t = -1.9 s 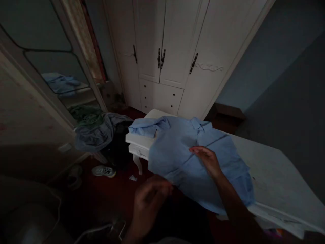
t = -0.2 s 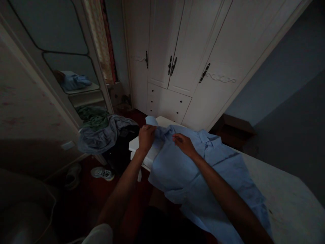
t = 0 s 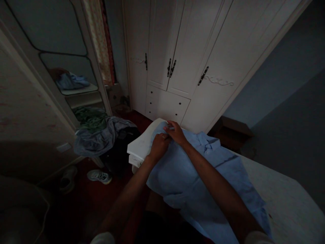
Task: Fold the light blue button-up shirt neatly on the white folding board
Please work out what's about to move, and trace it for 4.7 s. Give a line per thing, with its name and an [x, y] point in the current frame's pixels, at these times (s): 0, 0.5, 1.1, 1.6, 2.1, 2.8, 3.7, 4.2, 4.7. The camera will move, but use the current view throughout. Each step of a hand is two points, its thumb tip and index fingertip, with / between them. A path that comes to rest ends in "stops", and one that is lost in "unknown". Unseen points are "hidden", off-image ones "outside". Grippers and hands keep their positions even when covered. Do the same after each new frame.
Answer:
left hand: [168, 140]/[172, 139] [157, 147]/[158, 143] [152, 124]/[153, 123] [202, 136]/[204, 131] [176, 153]/[174, 142] [168, 147]/[172, 141] [167, 148]/[174, 143] [169, 144]/[174, 148] [170, 146]/[170, 141]
right hand: [164, 128]/[165, 123] [162, 134]/[158, 133] [169, 125]/[167, 121] [206, 137]/[207, 120] [229, 164]/[231, 161] [242, 224]/[238, 224] [178, 132]/[182, 134] [183, 130]/[181, 133] [179, 129]/[180, 130]

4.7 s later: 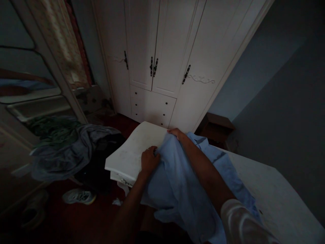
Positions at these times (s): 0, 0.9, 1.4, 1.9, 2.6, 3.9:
light blue button-up shirt: [196, 183] [192, 184] [192, 184] [201, 189] [198, 187] [193, 192]
left hand: [158, 154]/[157, 148] [158, 147]/[156, 149] [158, 154]/[154, 147] [175, 186]/[177, 182] outside/[198, 234] [153, 156]/[150, 156]
right hand: [167, 131]/[168, 133] [178, 151]/[182, 148] [190, 170]/[191, 161] [227, 231]/[222, 227] outside [195, 162]/[192, 164]

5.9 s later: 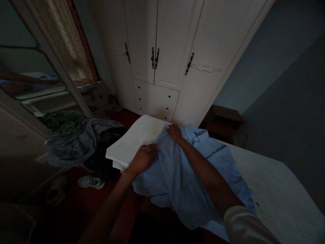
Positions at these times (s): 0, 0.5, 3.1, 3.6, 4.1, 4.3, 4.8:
left hand: [155, 156]/[159, 152] [157, 161]/[159, 154] [159, 141]/[159, 137] [163, 131]/[161, 131] unknown

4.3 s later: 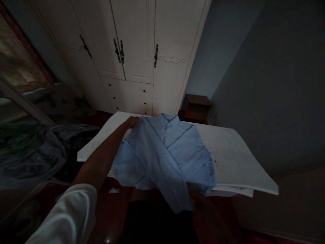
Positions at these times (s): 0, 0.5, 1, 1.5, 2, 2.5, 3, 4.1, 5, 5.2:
left hand: [140, 118]/[139, 123] [144, 118]/[142, 120] [146, 118]/[143, 120] [149, 116]/[143, 113] [160, 125]/[158, 120] [159, 124]/[155, 122] [175, 149]/[174, 140] [183, 159]/[183, 148] [188, 142]/[184, 143] [194, 127]/[193, 127]
right hand: [191, 200]/[188, 196] [199, 136]/[199, 137] [195, 127]/[195, 128] [196, 124]/[195, 122] [185, 130]/[187, 124] [195, 145]/[194, 136] [208, 156]/[207, 145] [211, 150]/[205, 146] [212, 148]/[206, 146] [209, 151]/[204, 145]

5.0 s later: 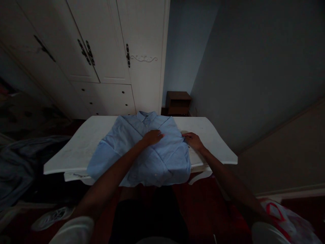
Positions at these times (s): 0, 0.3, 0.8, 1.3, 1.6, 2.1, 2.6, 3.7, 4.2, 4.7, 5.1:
left hand: [164, 135]/[162, 137] [170, 122]/[169, 121] [172, 118]/[170, 116] [171, 116]/[169, 115] [172, 116]/[173, 113] [175, 121]/[174, 118] [178, 126]/[177, 120] [179, 145]/[178, 138] [179, 145]/[178, 138] [181, 147]/[177, 137] [182, 147]/[177, 137]
right hand: [186, 137]/[182, 136] [184, 140]/[180, 136] [184, 140]/[181, 140] [185, 141]/[180, 138] [186, 141]/[181, 136] [177, 143]/[177, 134] [182, 136]/[180, 137] [181, 137]/[182, 139] [183, 136]/[183, 136] [184, 133]/[182, 134] [184, 141]/[178, 135]

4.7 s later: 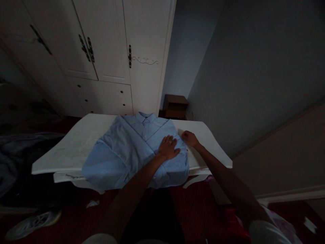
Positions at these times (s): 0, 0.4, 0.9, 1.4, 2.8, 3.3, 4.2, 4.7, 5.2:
left hand: [180, 150]/[176, 140] [180, 150]/[176, 140] [180, 150]/[176, 140] [179, 151]/[177, 140] [103, 185]/[95, 181] [99, 186]/[96, 185] [100, 203]/[97, 200] [99, 213]/[95, 211] [107, 218]/[108, 207]
right hand: [182, 136]/[181, 137] [183, 144]/[177, 138] [184, 141]/[182, 141] [178, 150]/[175, 142] [187, 183]/[189, 176] [192, 185]/[192, 192] [182, 196]/[182, 191] [184, 202]/[183, 196] [176, 214]/[179, 195]

